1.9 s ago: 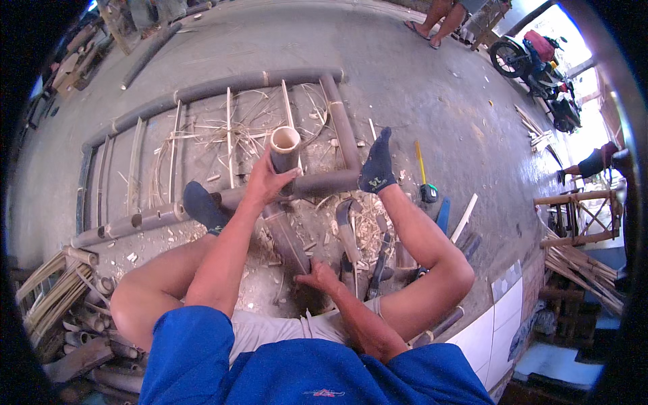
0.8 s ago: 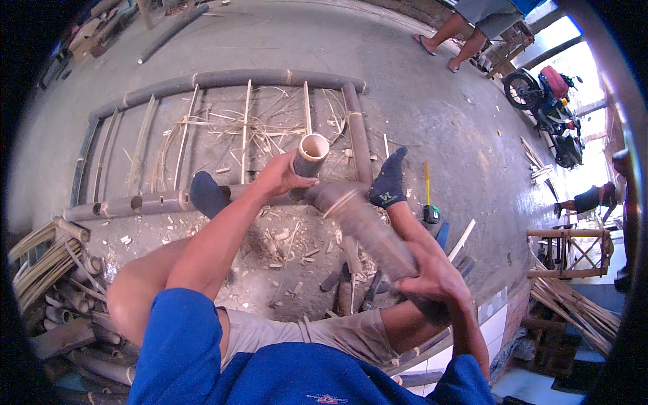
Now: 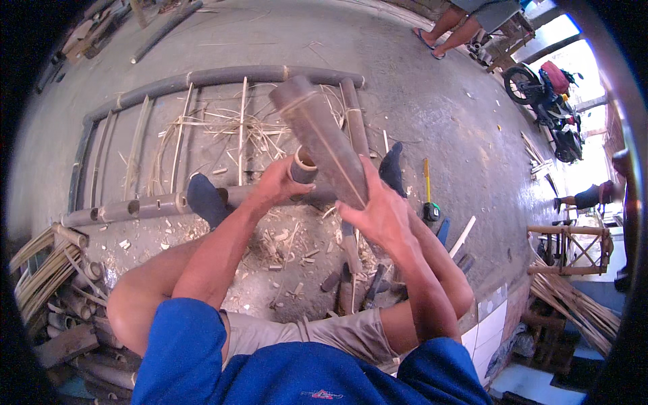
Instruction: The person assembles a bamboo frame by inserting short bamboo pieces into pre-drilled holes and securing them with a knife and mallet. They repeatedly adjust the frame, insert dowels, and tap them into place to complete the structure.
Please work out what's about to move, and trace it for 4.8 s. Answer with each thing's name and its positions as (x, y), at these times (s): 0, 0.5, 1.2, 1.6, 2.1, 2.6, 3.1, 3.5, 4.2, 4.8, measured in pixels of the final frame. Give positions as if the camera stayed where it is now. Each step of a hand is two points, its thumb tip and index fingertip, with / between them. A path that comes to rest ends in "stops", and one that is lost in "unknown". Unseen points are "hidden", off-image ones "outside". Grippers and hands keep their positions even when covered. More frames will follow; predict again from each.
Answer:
short dark bamboo tube: (302, 172) (304, 171) (304, 167) (307, 164) (305, 172) (307, 177) (326, 181) (400, 145) (89, 288) (179, 314)
thick brown bamboo mallet piece: (326, 152) (332, 170) (309, 245) (322, 257) stops
left hand: (313, 190)/(312, 162) (314, 191)/(314, 161) (266, 204)/(260, 192) (307, 174)/(290, 154) (300, 176)/(306, 156) (310, 176)/(312, 160) (329, 185)/(320, 163) (392, 182)/(377, 117) (104, 297)/(93, 305) (195, 318)/(184, 324)
right hand: (348, 197)/(383, 146) (339, 230)/(367, 183) (320, 279)/(334, 249) (386, 168)/(377, 158) (318, 143)/(295, 150) (333, 142)/(298, 153) (344, 138)/(322, 155) (519, 188)/(498, 137) (498, 219)/(480, 187) (505, 277)/(502, 263)

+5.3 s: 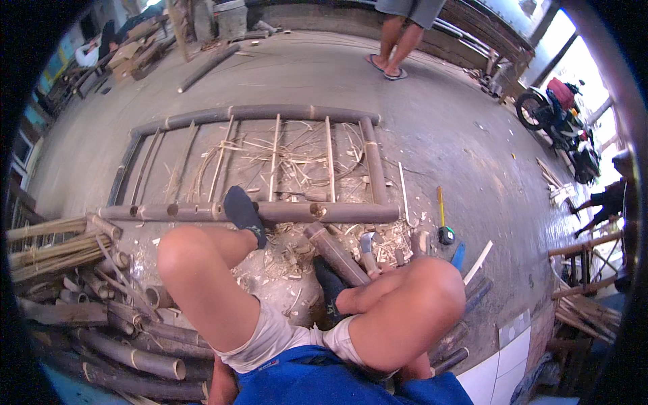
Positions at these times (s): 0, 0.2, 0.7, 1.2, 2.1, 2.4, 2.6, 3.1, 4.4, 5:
ladder-like bamboo frame: (253, 162) (253, 162) (253, 162) (259, 160) (252, 166) (256, 170) (263, 181) (303, 155) (363, 1) (435, 2)
left hand: (231, 311)/(213, 310) (234, 309)/(217, 307) (205, 288)/(192, 286) (210, 210)/(198, 200) (242, 197)/(232, 200) (235, 206)/(226, 206) (185, 194)/(174, 190) (204, 192)/(203, 203) (134, 15)/(137, 41) unknown
right hand: (404, 315)/(402, 316) (370, 313)/(370, 315) (359, 316)/(363, 318) (398, 325)/(408, 325) (296, 177)/(302, 177) (292, 180)/(296, 186) (303, 188)/(304, 196) (339, 180)/(343, 192) (452, 72)/(447, 97) (452, 93)/(438, 108)

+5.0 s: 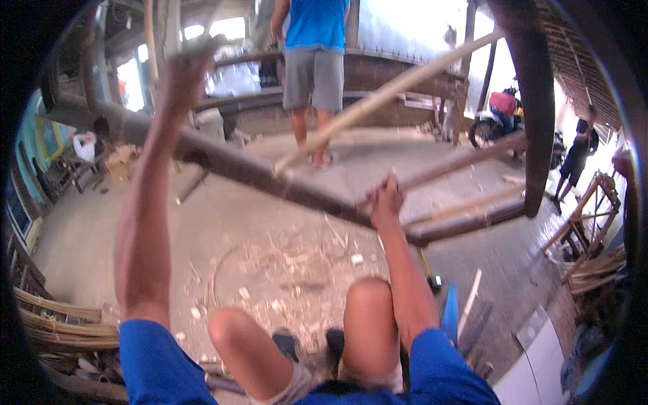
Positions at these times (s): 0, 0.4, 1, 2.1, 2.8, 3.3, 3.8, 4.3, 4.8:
ladder-like bamboo frame: (364, 101) (383, 125) (339, 118) (217, 152) (285, 205) (303, 255) (299, 267) (290, 265) (293, 267)
left hand: (223, 40)/(207, 68) (264, 35)/(243, 64) (179, 124)/(186, 129) (166, 217)/(179, 227) (198, 246)/(201, 259) (234, 283)/(234, 290) (225, 287)/(225, 295) (215, 282)/(218, 290) (224, 286)/(225, 292)
right hand: (393, 172)/(385, 188) (399, 178)/(391, 191) (406, 173)/(399, 191) (341, 134)/(344, 145) (346, 222)/(350, 236) (341, 262)/(346, 271) (329, 271)/(333, 279) (315, 276)/(319, 277) (335, 291)/(341, 290)

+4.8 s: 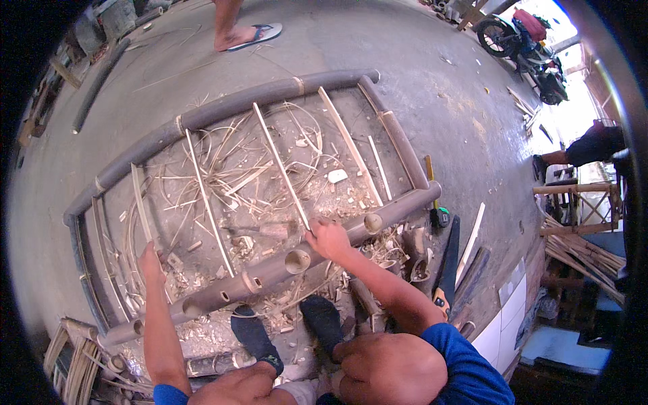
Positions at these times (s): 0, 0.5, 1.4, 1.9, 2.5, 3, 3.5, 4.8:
ladder-like bamboo frame: (235, 192) (252, 181) (261, 176) (261, 176) (250, 185) (235, 181) (243, 183) (246, 169)
green and black tape measure: (438, 217) (438, 217) (441, 211) (436, 214) (443, 247) stops
wooden-handled carving knife: (265, 231) (265, 231) (265, 231) (265, 231) (265, 231) (265, 231) (265, 231) (329, 269)
left hand: (150, 241)/(154, 243) (159, 230)/(162, 232) (170, 263)/(163, 258) (168, 282)/(159, 275) (172, 276)/(168, 270) (217, 253)/(215, 256) (217, 270)/(208, 263) (239, 278)/(219, 249)
right hand: (306, 230)/(313, 224) (316, 221)/(323, 221) (432, 212)/(443, 210) (427, 219)/(444, 215) (394, 215)/(404, 200) (383, 202)/(386, 202) (348, 213)/(357, 199) (360, 277)/(356, 275)

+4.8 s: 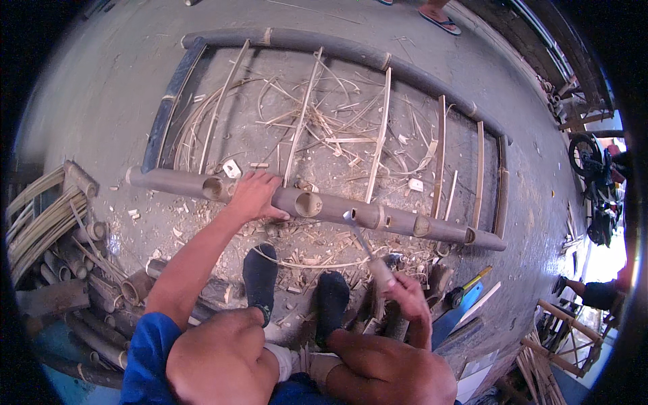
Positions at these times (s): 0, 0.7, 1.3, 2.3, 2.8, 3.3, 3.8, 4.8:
ladder-like bamboo frame: (349, 130) (355, 131) (375, 148) (371, 125) stops
wooden-handled carving knife: (373, 258) (358, 257) (358, 257) hidden hidden hidden hidden hidden
long dark bamboo pole: (66, 370) (66, 370) (66, 370) (66, 370) (91, 367) (89, 369) outside outside
left hand: (282, 219)/(278, 182) (239, 207)/(237, 173) (276, 232)/(271, 197) (91, 290)/(83, 287) (98, 353)/(95, 369) (95, 360)/(99, 365) (88, 398)/(89, 394) outside/(89, 404)
right hand: (391, 280)/(384, 277) (362, 233)/(376, 206) (391, 247)/(407, 221) (400, 208)/(411, 187) (441, 161)/(447, 139) (442, 182)/(436, 157) (430, 184)/(426, 161) (453, 228)/(446, 201)

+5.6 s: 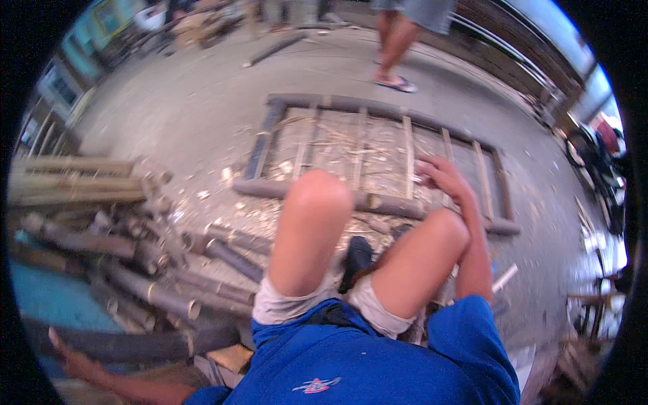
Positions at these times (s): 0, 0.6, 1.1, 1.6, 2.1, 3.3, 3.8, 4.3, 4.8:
long dark bamboo pole: (91, 344) (173, 185) (324, 63) (410, 185) (410, 187) (374, 177) (371, 172) (369, 170) (380, 178)
right hand: (420, 164)/(417, 158) (390, 132)/(390, 113) (416, 104)/(404, 95) (428, 186)/(417, 189) (382, 197)/(397, 184) (382, 194)/(386, 166) (389, 185)/(395, 175) (389, 171)/(397, 170) (389, 187)/(402, 175)

